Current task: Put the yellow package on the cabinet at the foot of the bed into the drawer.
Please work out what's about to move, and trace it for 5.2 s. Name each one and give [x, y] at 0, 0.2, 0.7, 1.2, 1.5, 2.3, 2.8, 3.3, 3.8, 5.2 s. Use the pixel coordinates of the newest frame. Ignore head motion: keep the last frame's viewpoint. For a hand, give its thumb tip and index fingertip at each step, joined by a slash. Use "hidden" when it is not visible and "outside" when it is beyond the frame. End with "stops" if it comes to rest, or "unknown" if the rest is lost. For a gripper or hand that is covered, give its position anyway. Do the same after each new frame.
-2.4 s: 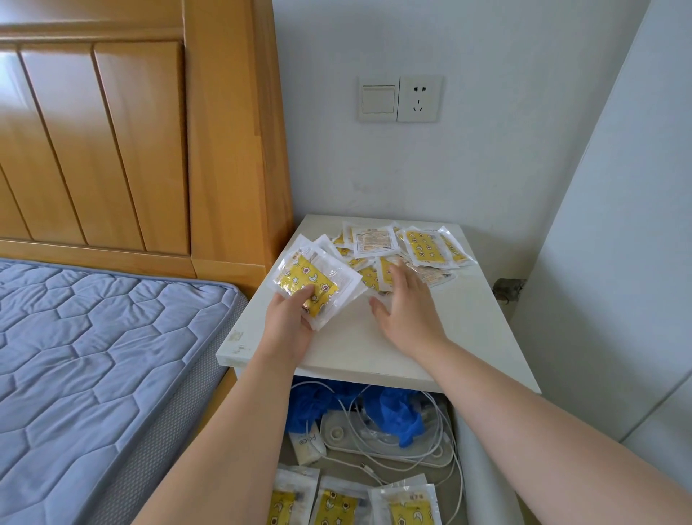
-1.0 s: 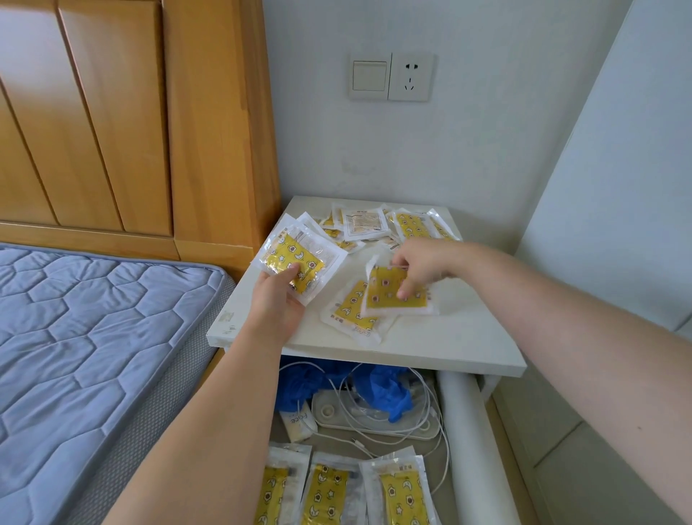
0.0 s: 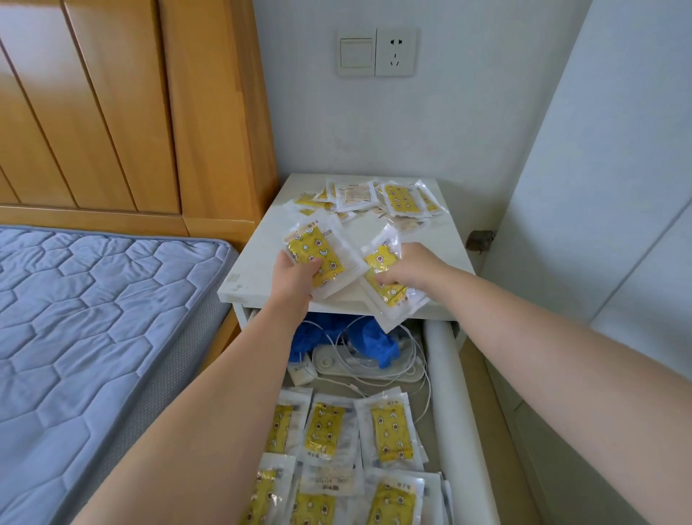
yellow packet in clear wrapper: [317, 254] [325, 282] [283, 355] [295, 363] [300, 372] [353, 384] [393, 399] [399, 435] [396, 445] [385, 427]
yellow packet in clear wrapper: hidden hidden [296, 349] [309, 361] [318, 374] [330, 396] [334, 418] [335, 431] [332, 432] [329, 431]
small bunch of yellow packets: [386, 274] [399, 301] [377, 409] [334, 436] [323, 438] [319, 450] hidden hidden hidden hidden
left hand: [320, 261]/[310, 247] [330, 297]/[324, 278] [282, 376]/[269, 355] [286, 380]/[274, 358] [293, 387]/[285, 365] [344, 411]/[337, 392] [332, 457]/[335, 444] [336, 453]/[344, 450] [318, 490]/[330, 419] [343, 450]/[333, 403]
right hand: [373, 277]/[389, 258] [389, 293]/[390, 295] [375, 402]/[374, 402] [335, 423]/[349, 438] [344, 420]/[360, 432] [354, 384]/[359, 385] [394, 389]/[386, 393] [394, 411]/[391, 388] [362, 460]/[347, 413] [363, 408]/[347, 395]

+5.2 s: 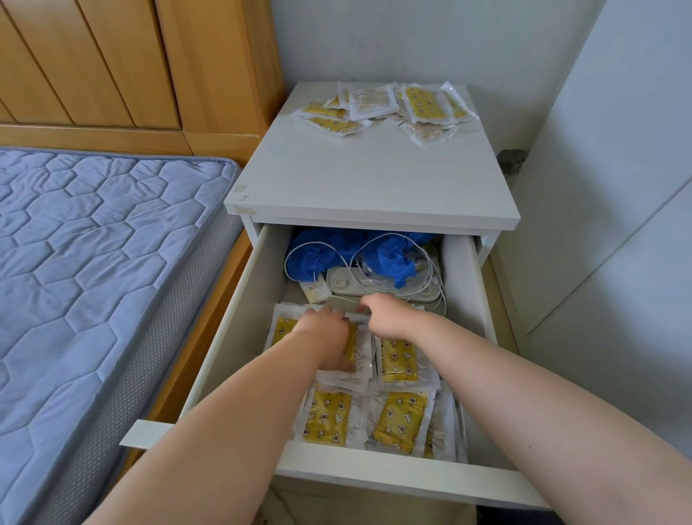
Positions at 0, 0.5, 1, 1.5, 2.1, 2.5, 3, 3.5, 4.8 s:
yellow packet in clear wrapper: [336, 126] [336, 126] [336, 126] [336, 126] [349, 130] [353, 136] [356, 158] [356, 166] [360, 173]
yellow packet in clear wrapper: [425, 104] [425, 104] [425, 104] [425, 104] [423, 101] [414, 113] [405, 135] [406, 136] [373, 167]
left hand: [357, 359]/[347, 318] [364, 231]/[361, 238] [363, 174]/[367, 158] [362, 151]/[349, 123] [365, 153]/[357, 136] [368, 158]/[356, 125] [343, 135]/[326, 129] [346, 142]/[334, 142] [372, 157]/[367, 137]
right hand: [376, 322]/[361, 311] [414, 226]/[396, 228] [416, 177]/[443, 146] [404, 147]/[440, 111] [415, 132]/[429, 109] [418, 144]/[412, 129] [414, 130]/[440, 133] [446, 129]/[443, 129] [385, 123]/[386, 121]

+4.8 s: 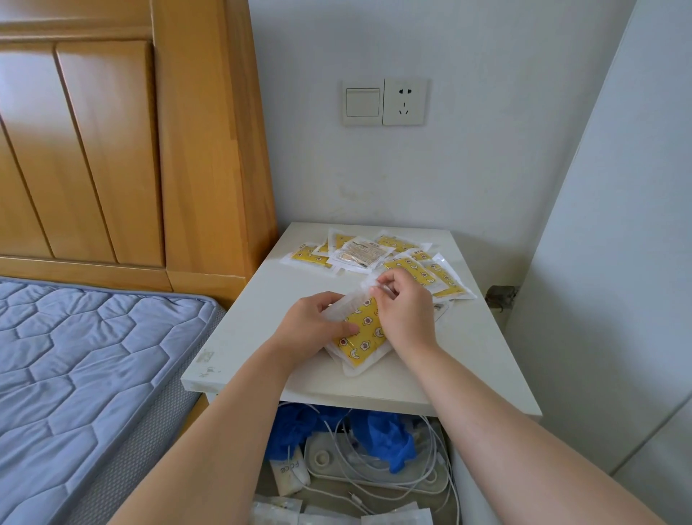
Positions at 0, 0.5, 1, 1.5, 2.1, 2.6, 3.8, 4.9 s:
yellow packet in clear wrapper: [348, 333] [340, 315] [339, 313] [339, 315] [340, 315] [340, 314] [341, 315] outside
yellow packet in clear wrapper: [362, 328] [345, 308] [343, 307] [343, 310] [344, 310] [344, 308] [345, 312] outside
small bunch of yellow packets: [410, 272] [408, 272] [411, 291] [427, 292] [441, 291] [445, 290] [467, 290] outside
yellow packet in clear wrapper: hidden hidden hidden hidden hidden hidden [454, 285] outside
left hand: [361, 323]/[356, 300] [335, 301]/[324, 280] [333, 300]/[322, 278] [333, 300]/[324, 279] [333, 299]/[324, 278] [334, 298]/[324, 278] [332, 300]/[317, 277] outside
right hand: [375, 285]/[376, 284] [395, 294]/[399, 291] [397, 293]/[428, 284] [421, 289]/[434, 289] [427, 286]/[455, 280] [425, 295]/[444, 289] [449, 290]/[461, 280] outside/[465, 524]

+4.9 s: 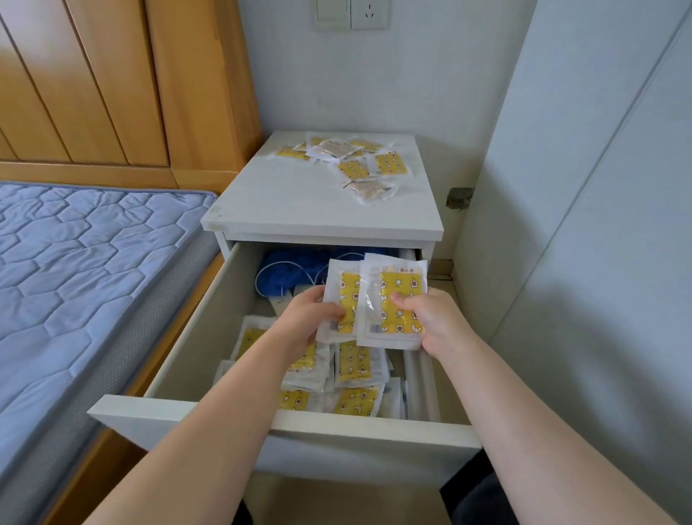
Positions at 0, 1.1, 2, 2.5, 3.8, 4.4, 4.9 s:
yellow packet in clear wrapper: [346, 303] [366, 342] [366, 356] hidden hidden hidden hidden
yellow packet in clear wrapper: [349, 302] [366, 342] [366, 356] hidden hidden hidden hidden
small bunch of yellow packets: [401, 302] [403, 282] [361, 301] [368, 353] stops
yellow packet in clear wrapper: [387, 292] [389, 275] [348, 290] [311, 335] [320, 349] stops
left hand: [347, 309]/[347, 295] [355, 337]/[344, 335] [343, 282]/[341, 277] [298, 320]/[287, 313] [340, 208]/[338, 189] [346, 210]/[336, 175] [325, 203]/[324, 167]
right hand: [382, 297]/[387, 287] [400, 277]/[400, 274] [355, 293]/[354, 290] [367, 296]/[375, 274] [396, 216]/[377, 210] [350, 196]/[378, 159] [367, 184]/[363, 175]

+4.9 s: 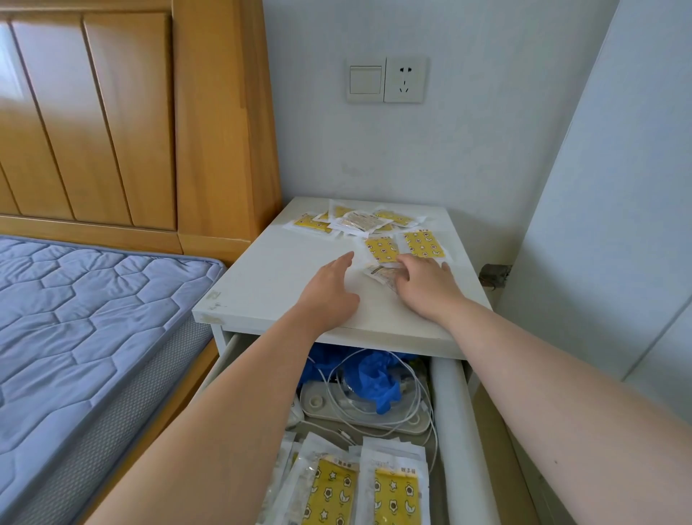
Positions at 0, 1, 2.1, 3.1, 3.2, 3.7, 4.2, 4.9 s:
yellow packet in clear wrapper: [383, 249] [372, 266] [361, 265] [360, 267] [363, 269] [365, 278] [376, 280] [378, 287]
packet with pale printed back: [387, 276] [389, 294] [388, 294] [388, 298] [387, 300] [373, 308] [369, 314] [373, 331]
yellow packet in clear wrapper: [424, 245] [430, 255] [414, 269] [435, 284] [436, 279] [452, 283] [455, 286] [456, 292]
yellow packet with pale printed back: [362, 222] [362, 222] [364, 208] [421, 272] [429, 269] [460, 272] [462, 272] [465, 273]
left hand: [349, 294]/[350, 249] [375, 299]/[374, 272] [375, 287]/[366, 261] [369, 286]/[366, 269] [372, 288]/[367, 272] [374, 265]/[341, 259] [389, 283]/[351, 270] [393, 302]/[368, 292]
right hand: [401, 271]/[395, 258] [447, 271]/[443, 270] [370, 217]/[373, 215] [410, 273]/[421, 267] [413, 269]/[422, 267] [445, 266]/[448, 265] [444, 268]/[451, 266] [456, 266]/[457, 268]

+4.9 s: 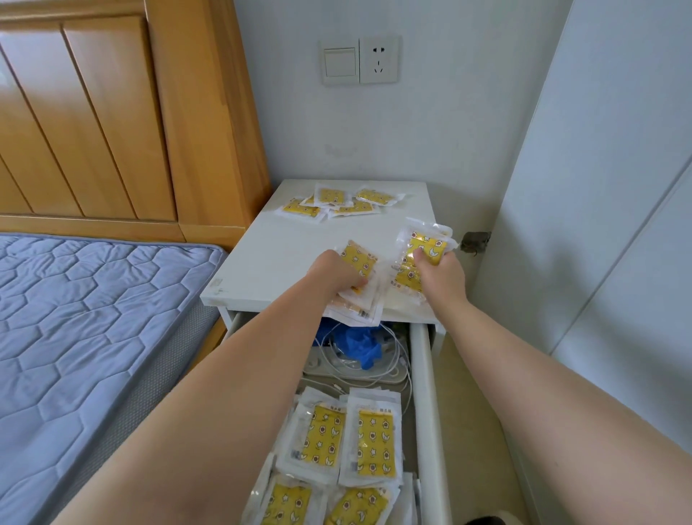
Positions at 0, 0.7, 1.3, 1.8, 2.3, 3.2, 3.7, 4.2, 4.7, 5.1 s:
small bunch of yellow packets: [376, 443] [376, 443] [376, 443] [376, 443] [376, 443] [376, 443] [376, 443] [376, 443] [376, 443] [388, 450]
yellow packet in clear wrapper: [357, 265] [299, 367] [284, 368] [300, 374] [335, 400] [369, 522] outside outside outside outside
packet with pale printed back: [354, 303] [301, 410] [285, 410] [295, 419] [323, 364] [313, 499] [299, 500] [305, 504] stops
yellow packet in clear wrapper: [414, 271] [367, 395] [300, 507] [301, 504] [301, 504] hidden hidden hidden hidden hidden
yellow packet with pale printed back: [424, 253] [372, 390] [302, 505] [302, 503] [302, 503] hidden hidden hidden hidden hidden
left hand: [365, 280]/[346, 272] [295, 372]/[290, 362] [278, 369]/[267, 356] [294, 377]/[287, 364] [322, 400]/[324, 392] [307, 487]/[313, 453] [272, 485]/[296, 447] [278, 488]/[298, 450] [297, 479]/[300, 453] [302, 430]/[311, 399]
right hand: [417, 247]/[420, 248] [372, 373]/[370, 372] [303, 509]/[314, 495] [344, 389]/[345, 380] [332, 376]/[336, 372] [352, 514]/[383, 479] outside/[350, 490] outside/[340, 524] outside [379, 423]/[336, 396]

